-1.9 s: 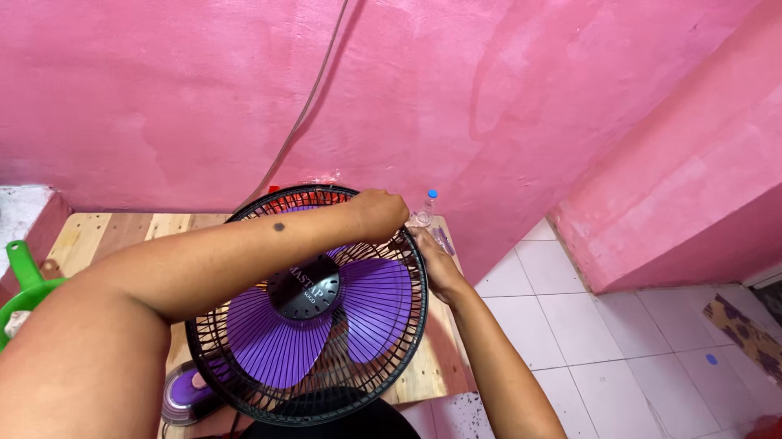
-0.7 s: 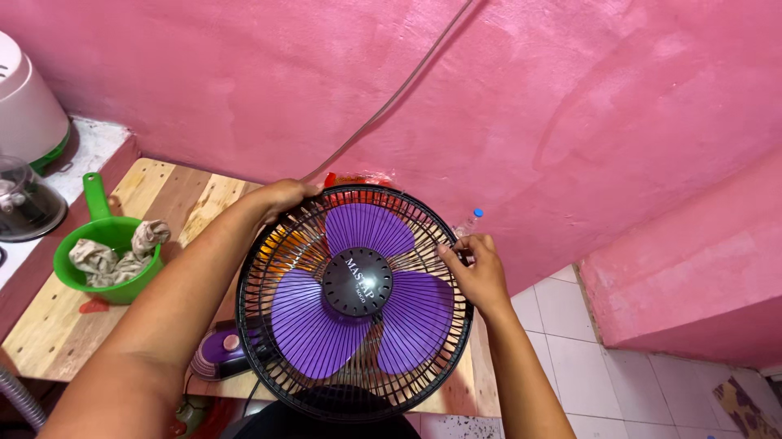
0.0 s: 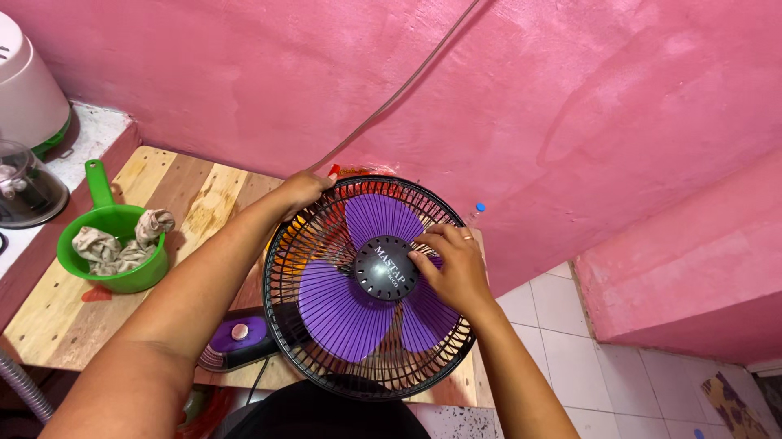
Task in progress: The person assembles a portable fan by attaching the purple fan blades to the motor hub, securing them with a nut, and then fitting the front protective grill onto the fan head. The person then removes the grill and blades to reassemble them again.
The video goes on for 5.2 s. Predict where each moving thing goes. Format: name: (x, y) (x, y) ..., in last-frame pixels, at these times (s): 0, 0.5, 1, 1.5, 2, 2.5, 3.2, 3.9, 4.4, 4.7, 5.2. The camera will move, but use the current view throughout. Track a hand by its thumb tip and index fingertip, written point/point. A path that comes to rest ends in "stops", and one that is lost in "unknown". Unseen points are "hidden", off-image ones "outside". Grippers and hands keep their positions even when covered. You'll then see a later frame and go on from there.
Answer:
black wire front fan grille: (385, 268) (380, 266) (377, 271) (374, 276) (370, 280) (400, 264) (623, 253) (444, 330) (431, 328) (420, 333) (420, 333)
left hand: (337, 178)/(334, 192) (332, 173)/(335, 190) (331, 178)/(332, 194) (331, 180)/(332, 202) (323, 182)/(335, 202) (324, 187)/(330, 199) (325, 186)/(327, 204) (323, 188)/(324, 205) (326, 189)/(323, 209) (324, 189)/(325, 210) (288, 278)/(293, 267)
right hand: (416, 254)/(421, 240) (464, 249)/(478, 259) (460, 258)/(477, 261) (458, 271)/(477, 266) (482, 254)/(498, 248) (522, 256)/(514, 266) (643, 353)/(638, 354) (498, 372)/(492, 372) (491, 350)/(485, 360) (480, 294)/(466, 283) (476, 287)/(466, 286)

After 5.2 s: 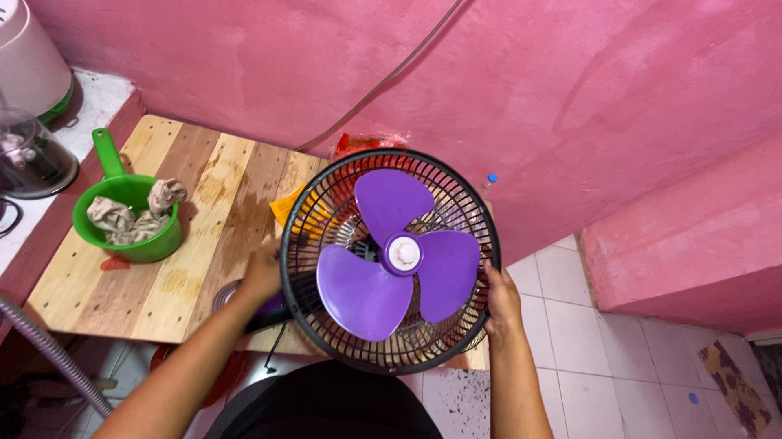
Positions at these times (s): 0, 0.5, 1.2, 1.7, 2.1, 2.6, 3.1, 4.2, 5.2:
white blade nut: (403, 252) (403, 252) (403, 252) (403, 252) (387, 244) (391, 245) (390, 247) stops
left hand: (297, 253)/(302, 242) (276, 317)/(257, 278) (267, 333)/(246, 279) (267, 335)/(247, 281) (269, 337)/(247, 283) (248, 277)/(225, 254) (365, 222)/(331, 205) (365, 220)/(346, 205) (366, 220)/(346, 208)
right hand: (487, 263)/(476, 262) (488, 261)/(479, 264) (481, 251)/(470, 257) (473, 250)/(489, 231) (379, 254)/(391, 239) (382, 255)/(399, 246) (382, 254)/(400, 252) (383, 258)/(391, 243) (376, 244)/(397, 235)

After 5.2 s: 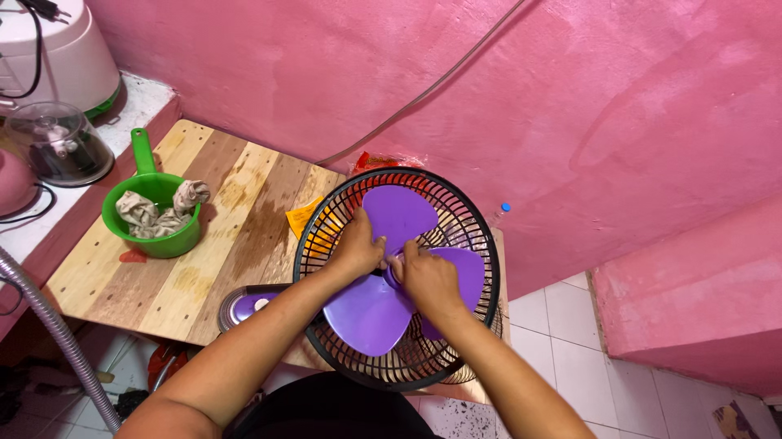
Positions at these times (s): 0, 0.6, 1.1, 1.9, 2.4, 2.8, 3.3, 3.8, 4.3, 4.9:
left hand: (384, 236)/(366, 223) (383, 237)/(368, 222) (385, 237)/(370, 223) (382, 237)/(367, 222) (382, 237)/(366, 221) (381, 238)/(364, 221) (379, 238)/(365, 221) (378, 239)/(363, 222) (371, 226)/(354, 212) (300, 234)/(319, 190)
right hand: (392, 260)/(413, 254) (396, 277)/(419, 265) (405, 277)/(423, 269) (400, 293)/(405, 261) (400, 294)/(409, 261) (398, 292)/(410, 264) (508, 300)/(523, 293) (513, 273)/(516, 276) (383, 301)/(379, 256) (396, 307)/(382, 265)

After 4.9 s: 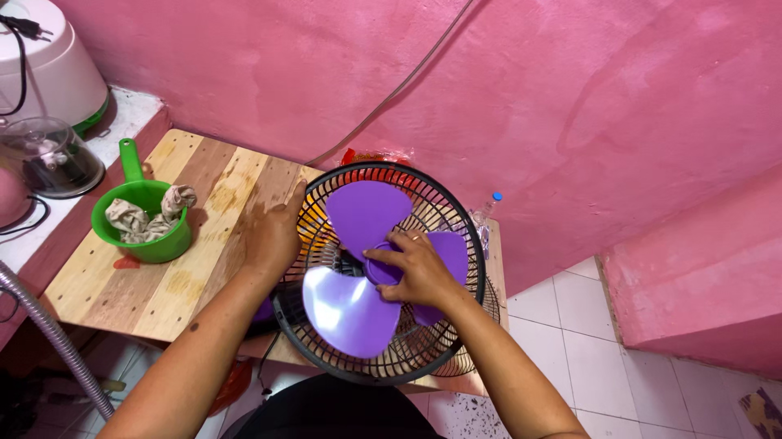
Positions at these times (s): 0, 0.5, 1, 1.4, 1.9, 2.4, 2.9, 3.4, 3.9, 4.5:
purple fan blades: (385, 263) (388, 265) (581, 227) (476, 290) (474, 293) (472, 280) stops
left hand: (286, 228)/(302, 183) (289, 226)/(303, 182) (284, 221)/(300, 178) (283, 218)/(300, 178) (283, 217)/(300, 178) (284, 222)/(299, 181) (304, 286)/(302, 260) (343, 285)/(344, 269) (336, 283)/(338, 263) (338, 289)/(331, 262)
right hand: (384, 293)/(367, 253) (390, 293)/(363, 256) (552, 217)/(592, 196) (464, 287)/(483, 268) (487, 256)/(498, 249) (375, 283)/(375, 239) (375, 281)/(377, 241) (377, 279)/(379, 234) (386, 286)/(381, 236) (378, 289)/(385, 233)

